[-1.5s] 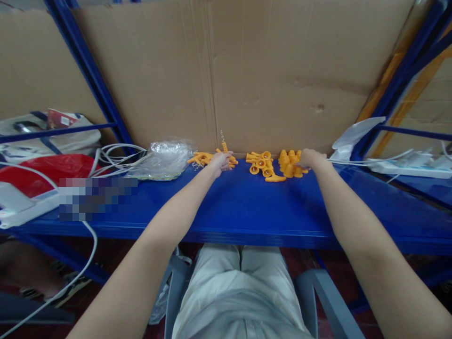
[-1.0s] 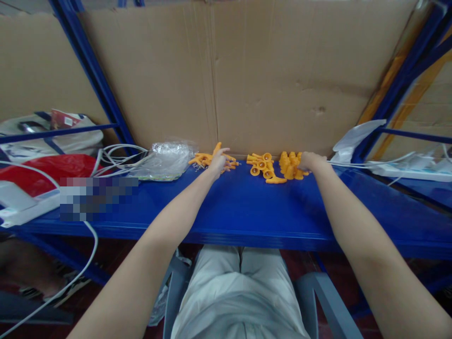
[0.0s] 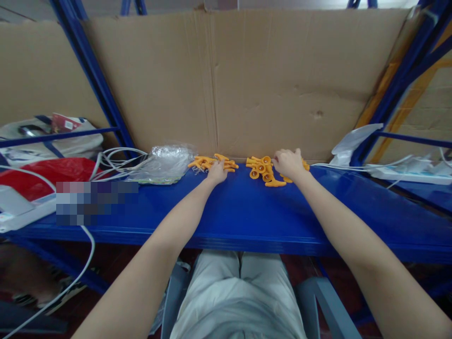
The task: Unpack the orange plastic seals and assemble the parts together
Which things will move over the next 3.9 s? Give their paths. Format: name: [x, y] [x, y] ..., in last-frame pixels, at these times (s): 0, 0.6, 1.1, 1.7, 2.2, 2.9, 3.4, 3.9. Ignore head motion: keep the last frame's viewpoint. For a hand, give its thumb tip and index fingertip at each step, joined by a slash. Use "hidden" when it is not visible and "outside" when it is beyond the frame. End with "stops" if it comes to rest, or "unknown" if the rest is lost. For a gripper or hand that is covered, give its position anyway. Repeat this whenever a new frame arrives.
orange T-handle with metal spiral: hidden hidden [256, 166] [243, 159] [242, 163] [243, 165] [242, 167] [240, 170]
orange bell-shaped plastic sleeve: hidden hidden [268, 163] [260, 160] [258, 164] [257, 165] [256, 166] [256, 169]
left hand: [226, 170]/[226, 162] [226, 172]/[225, 161] [238, 165]/[241, 151] [245, 160]/[249, 159] [247, 164]/[248, 163] [249, 166]/[245, 169] [247, 169]/[243, 171] [247, 170]/[241, 174]
right hand: [275, 158]/[274, 159] [260, 173]/[258, 167] [264, 163]/[260, 160] [257, 163]/[252, 161] [254, 164]/[249, 158] [258, 162]/[252, 161] [255, 168]/[250, 164] [255, 170]/[252, 166]

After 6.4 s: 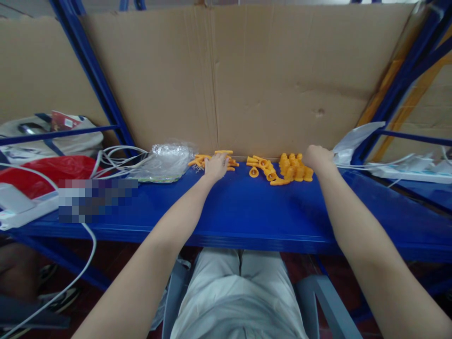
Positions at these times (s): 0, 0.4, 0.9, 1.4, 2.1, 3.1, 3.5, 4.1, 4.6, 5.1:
orange T-handle with metal spiral: hidden hidden hidden hidden hidden [251, 151] [248, 151] [243, 161] stops
orange bell-shaped plastic sleeve: hidden hidden hidden hidden hidden [265, 153] [263, 153] [258, 162] stops
left hand: [226, 159]/[228, 156] [225, 167]/[224, 156] [224, 166]/[221, 155] [224, 165]/[220, 157] [227, 165]/[226, 154] [252, 180]/[255, 169] [245, 161]/[250, 150] [241, 167]/[245, 167] [243, 166]/[247, 165] [246, 168]/[247, 168]
right hand: [303, 156]/[305, 156] [273, 159]/[274, 161] [261, 172]/[264, 169] [255, 177]/[257, 171] [261, 173]/[259, 167] [264, 150]/[266, 150] [262, 153]/[263, 151] [253, 167]/[249, 166] [257, 164]/[249, 159] [255, 166]/[249, 160]

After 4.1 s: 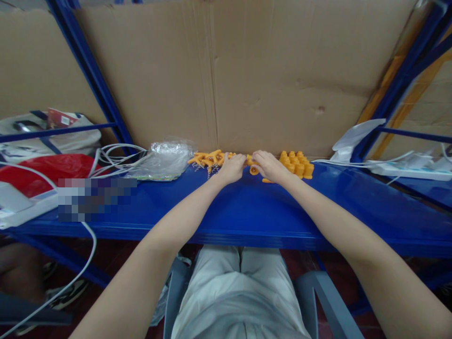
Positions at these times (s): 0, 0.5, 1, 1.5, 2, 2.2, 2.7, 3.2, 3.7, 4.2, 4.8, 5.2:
left hand: [241, 164]/[245, 165] [243, 164]/[247, 163] [245, 165]/[247, 165] [246, 164]/[248, 164] [251, 165]/[249, 170] [250, 167]/[249, 170] [248, 167]/[248, 169] [251, 169]/[248, 172] [246, 167]/[245, 169] [245, 164]/[244, 166] stops
right hand: [252, 164]/[248, 164] [257, 161]/[248, 157] [255, 164]/[249, 158] [257, 160]/[252, 160] [256, 159]/[251, 160] [257, 164]/[252, 161] [257, 166]/[253, 165] [259, 162]/[253, 164] [256, 166]/[250, 163] [257, 163]/[251, 161] [255, 163]/[252, 163] [259, 158]/[254, 159]

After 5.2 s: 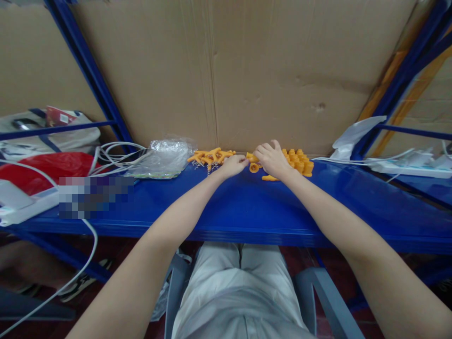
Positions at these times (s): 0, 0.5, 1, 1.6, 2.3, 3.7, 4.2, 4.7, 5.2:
orange T-handle with metal spiral: [242, 163] [234, 160] [232, 157] [227, 142] [213, 146] hidden hidden hidden hidden
orange bell-shaped plastic sleeve: [259, 158] [281, 145] [297, 168] [294, 173] [293, 172] hidden hidden hidden hidden
orange T-handle with metal spiral: [271, 178] [271, 178] [271, 178] [271, 178] [271, 178] [263, 170] [254, 158] [246, 158] [243, 156]
orange bell-shaped plastic sleeve: hidden [268, 164] [268, 164] [268, 164] [268, 164] [273, 165] [266, 161] [262, 159] [259, 157]
left hand: [248, 160]/[246, 167] [240, 157]/[238, 164] [234, 156]/[234, 156] [229, 153]/[233, 145] [219, 156]/[220, 150] [219, 155]/[216, 149] [254, 163]/[256, 148] [248, 161]/[253, 157] [242, 156]/[248, 154]
right hand: [259, 156]/[253, 157] [279, 146]/[279, 141] [292, 171]/[294, 171] [283, 178]/[292, 175] [286, 168]/[290, 163] [270, 166]/[265, 170] [264, 159]/[259, 158] [260, 158]/[257, 157] [252, 157]/[252, 156]

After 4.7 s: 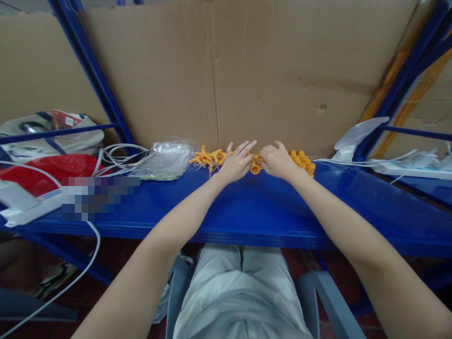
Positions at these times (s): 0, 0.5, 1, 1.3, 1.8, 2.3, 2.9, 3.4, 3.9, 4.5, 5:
orange T-handle with metal spiral: [247, 159] [244, 157] [244, 155] [244, 159] [242, 160] [241, 161] [241, 167] [242, 169] [241, 170] [239, 168] [241, 160]
orange bell-shaped plastic sleeve: [263, 160] [261, 159] [260, 157] [260, 158] [259, 159] [258, 159] [257, 168] [258, 168] [256, 170] [260, 155] [292, 139]
left hand: [250, 163]/[254, 159] [243, 157]/[249, 156] [244, 157]/[248, 157] [245, 159]/[250, 158] [240, 160]/[244, 162] [242, 164]/[243, 167] [242, 170]/[242, 171] [248, 175]/[244, 177] [244, 173]/[238, 177] [256, 163]/[244, 170] [245, 164]/[240, 165]
right hand: [261, 160]/[258, 158] [254, 158]/[253, 157] [257, 157]/[256, 156] [258, 155]/[255, 156] [258, 159]/[256, 157] [258, 157]/[253, 157] [255, 171]/[254, 166] [259, 168]/[258, 168] [251, 171]/[252, 169] [264, 154]/[256, 155] [288, 138]/[291, 136]

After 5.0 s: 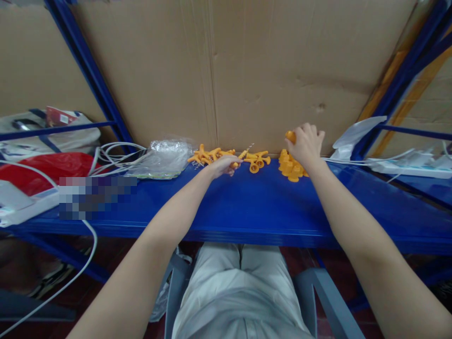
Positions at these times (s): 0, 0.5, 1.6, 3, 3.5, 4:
orange T-handle with metal spiral: [240, 158] [237, 160] [235, 154] [212, 151] stops
orange bell-shaped plastic sleeve: [291, 137] [320, 166] [305, 172] stops
left hand: [243, 162]/[238, 164] [240, 161]/[242, 165] [236, 158]/[237, 158] [223, 162]/[224, 158] [222, 159]/[229, 158] [228, 168]/[228, 158]
right hand: [287, 137]/[290, 135] [311, 162]/[319, 160] [286, 170]/[298, 173] [256, 169]/[253, 168] [257, 169]/[253, 166] [259, 164]/[254, 162]

